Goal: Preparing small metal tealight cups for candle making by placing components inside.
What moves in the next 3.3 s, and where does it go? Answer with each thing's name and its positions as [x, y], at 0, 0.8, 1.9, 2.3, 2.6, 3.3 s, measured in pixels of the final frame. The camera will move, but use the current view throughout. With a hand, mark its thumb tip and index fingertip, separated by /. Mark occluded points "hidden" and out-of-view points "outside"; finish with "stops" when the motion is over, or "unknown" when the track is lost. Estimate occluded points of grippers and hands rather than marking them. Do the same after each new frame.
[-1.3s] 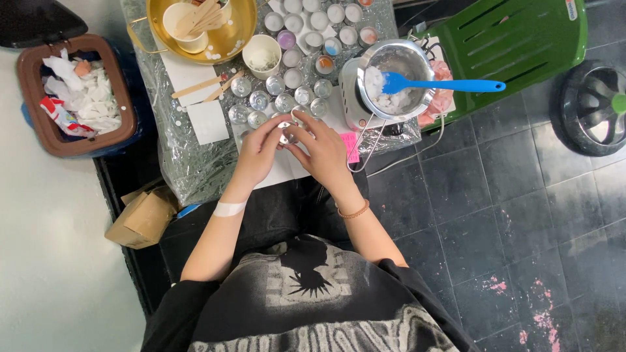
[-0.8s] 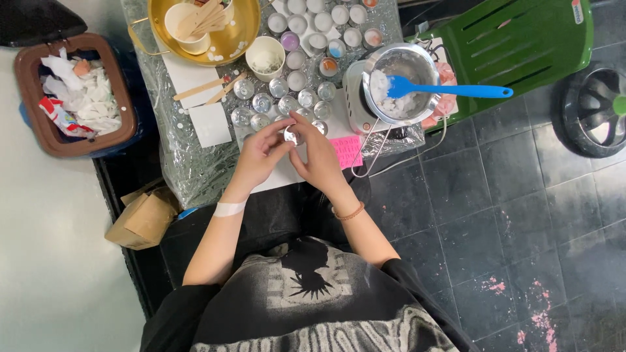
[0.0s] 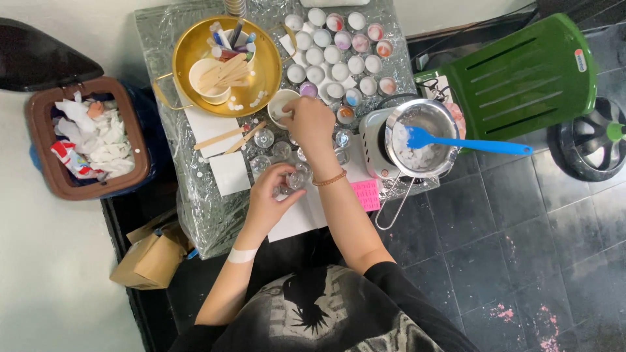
small metal tealight cup: [296, 180] [300, 175] [309, 188] [310, 185] [319, 187] [319, 187]
left hand: [303, 192]/[292, 170] [308, 185]/[293, 165] [314, 195]/[313, 178] [314, 193]/[311, 174] [315, 199]/[310, 180] [317, 200]/[322, 173]
right hand: [284, 117]/[286, 108] [317, 178]/[320, 174] [315, 189]/[320, 186] [317, 186]/[321, 177] [321, 193]/[329, 181] [322, 206]/[326, 193]

